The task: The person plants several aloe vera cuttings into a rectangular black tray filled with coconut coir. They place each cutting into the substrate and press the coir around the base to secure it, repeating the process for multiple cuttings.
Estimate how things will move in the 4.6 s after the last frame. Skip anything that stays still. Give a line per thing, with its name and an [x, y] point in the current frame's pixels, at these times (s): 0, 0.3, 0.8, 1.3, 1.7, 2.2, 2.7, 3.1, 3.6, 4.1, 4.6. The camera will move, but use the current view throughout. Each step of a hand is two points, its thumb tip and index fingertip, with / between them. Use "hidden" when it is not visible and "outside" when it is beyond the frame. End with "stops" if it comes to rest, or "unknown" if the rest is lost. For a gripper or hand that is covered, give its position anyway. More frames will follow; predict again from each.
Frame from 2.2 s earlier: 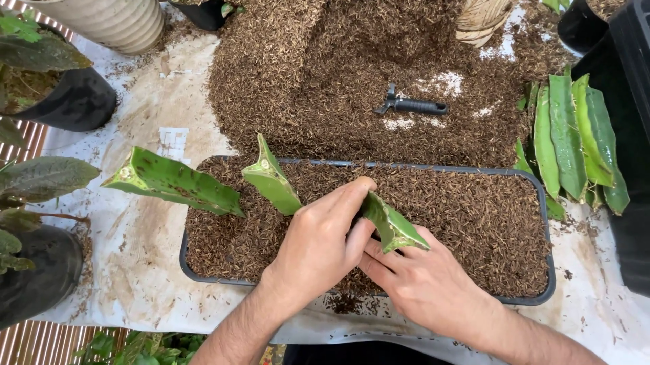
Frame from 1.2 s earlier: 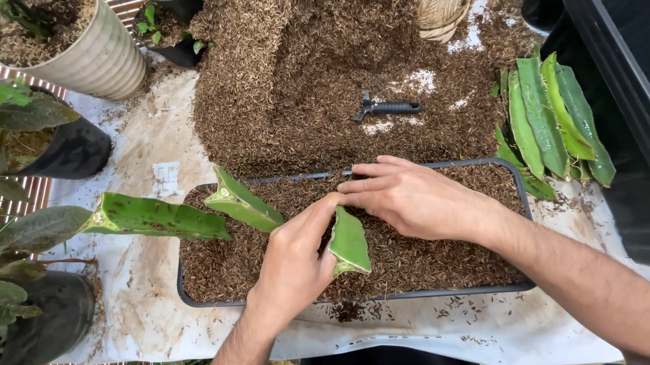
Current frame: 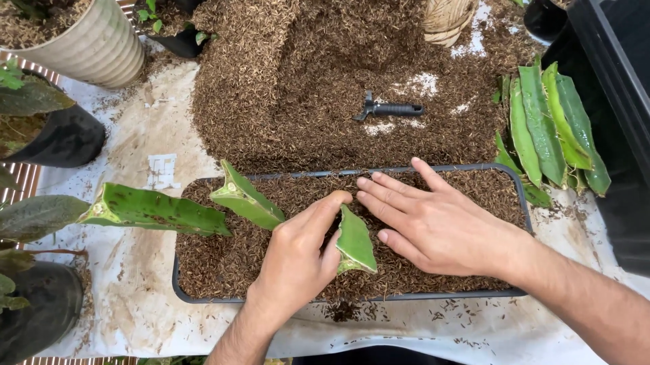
left hand: [337, 228]/[348, 196] [333, 229]/[346, 195] [337, 230]/[339, 186] [343, 296]/[326, 256] [348, 285]/[333, 246] [265, 261]/[261, 241] [277, 259]/[270, 243] [296, 253]/[289, 248] [314, 250]/[307, 239] [334, 254]/[317, 227] [336, 252]/[329, 230]
right hand: [379, 238]/[357, 194] [374, 252]/[357, 206] [381, 257]/[361, 182] [343, 245]/[327, 207] [347, 255]/[329, 219] [294, 209]/[279, 202] [303, 224]/[278, 221] [305, 226]/[313, 217] [320, 222]/[304, 218] [323, 217]/[309, 214] [350, 202]/[326, 204]

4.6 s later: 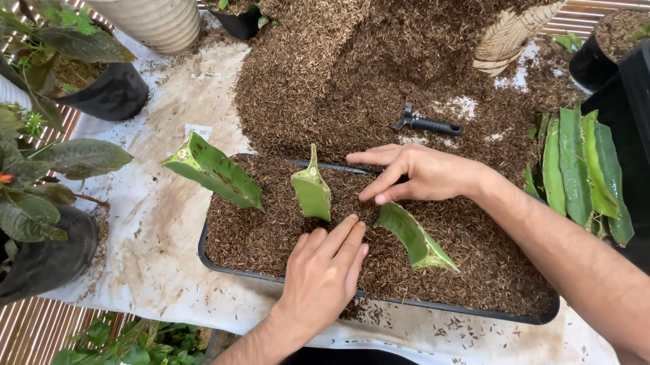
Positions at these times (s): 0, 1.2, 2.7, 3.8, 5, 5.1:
left hand: [365, 246]/[362, 224] [373, 235]/[370, 217] [352, 246]/[353, 239] [350, 263]/[346, 242] [372, 234]/[369, 216] [373, 233]/[370, 216]
right hand: [383, 202]/[361, 200] [395, 222]/[372, 203] [391, 264]/[376, 234] [359, 278]/[360, 252] [400, 258]/[396, 233] [399, 261]/[393, 234]

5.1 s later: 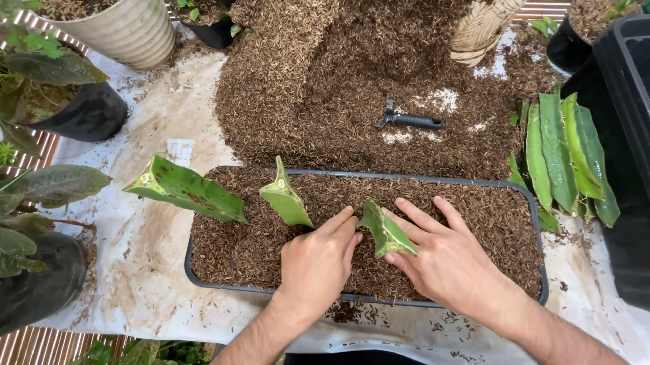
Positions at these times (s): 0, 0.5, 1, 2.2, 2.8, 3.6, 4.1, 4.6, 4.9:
left hand: [361, 236]/[358, 218] [358, 236]/[357, 221] [357, 253]/[357, 247] [444, 297]/[432, 238] [437, 285]/[422, 241] [441, 298]/[416, 233] [445, 288]/[404, 247] [444, 296]/[409, 245] [449, 302]/[416, 236]
right hand: [389, 262]/[382, 235] [398, 262]/[371, 218] [440, 252]/[423, 208] [452, 269]/[439, 240] [437, 257]/[441, 243] [446, 267]/[436, 237] [442, 260]/[441, 246] [428, 260]/[443, 247] [439, 270]/[434, 236]

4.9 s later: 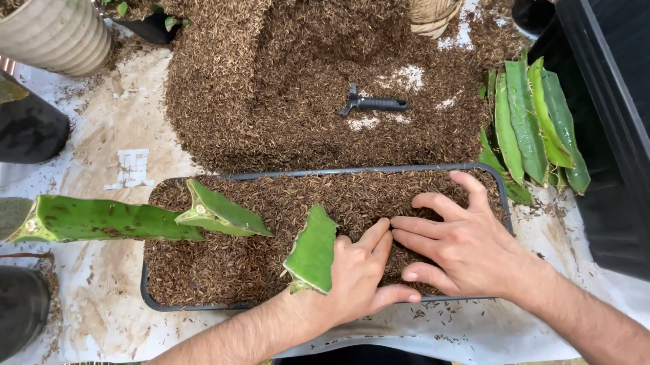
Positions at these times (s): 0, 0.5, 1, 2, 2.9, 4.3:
left hand: [421, 300]/[386, 232] [418, 296]/[374, 250] [416, 295]/[372, 248] [414, 300]/[376, 231] [425, 294]/[374, 239] [415, 290]/[365, 249]
right hand: [404, 273]/[400, 234] [393, 263]/[415, 244] [382, 265]/[409, 243] [386, 278]/[396, 235] [378, 271]/[401, 236] [383, 264]/[413, 243]

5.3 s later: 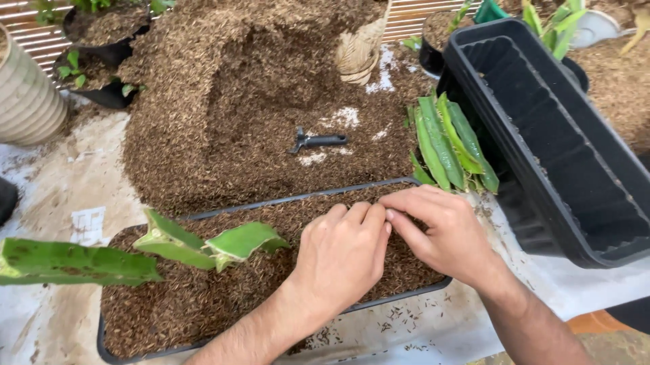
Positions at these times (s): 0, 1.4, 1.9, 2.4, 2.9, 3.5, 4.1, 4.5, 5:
long green cutting with thin rootlets: [441, 142] [449, 87] [406, 117] [365, 187] [362, 188] [360, 204] [359, 208] [363, 199] [358, 203]
left hand: [384, 222]/[377, 217] [443, 97]/[436, 97] [384, 173]/[371, 128] [364, 209]/[351, 154] [346, 195]/[359, 160] [360, 267]/[318, 214] [359, 266]/[328, 226] [354, 216]/[352, 178] [356, 216]/[351, 190]
right hand: [386, 212]/[380, 204] [450, 106]/[452, 105] [391, 182]/[397, 176] [375, 212]/[387, 225] [361, 222]/[362, 221] [345, 231]/[343, 214] [346, 234]/[340, 219] [351, 236]/[354, 222] [389, 242]/[380, 206]

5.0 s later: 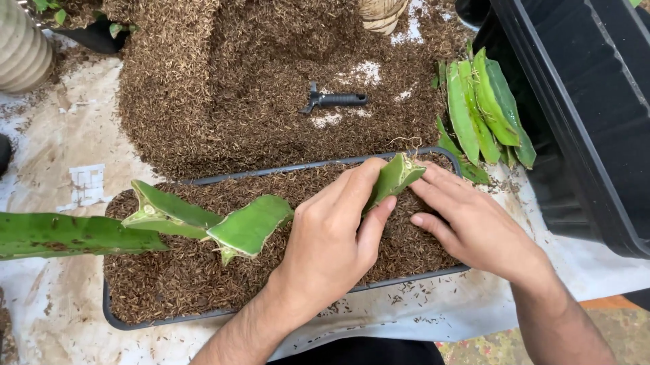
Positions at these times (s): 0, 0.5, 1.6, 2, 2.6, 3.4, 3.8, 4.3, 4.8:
long green cutting with thin rootlets: [391, 181] [383, 181] [393, 156] [395, 163] [392, 170] [402, 184] [399, 185] [390, 194] [390, 194]
left hand: [388, 197]/[384, 165] [381, 198]/[376, 162] [388, 182]/[378, 144] [387, 186]/[381, 155] [386, 191]/[380, 157] [410, 205]/[407, 159] [406, 208]/[397, 163] [361, 237]/[341, 185] [366, 237]/[347, 199]
right hand: [414, 221]/[407, 180] [389, 239]/[382, 205] [380, 257]/[373, 260] [411, 259]/[407, 216] [406, 242]/[387, 204] [368, 189]/[352, 201] [379, 204]/[380, 203] [390, 200]/[361, 181] [383, 229]/[364, 196]

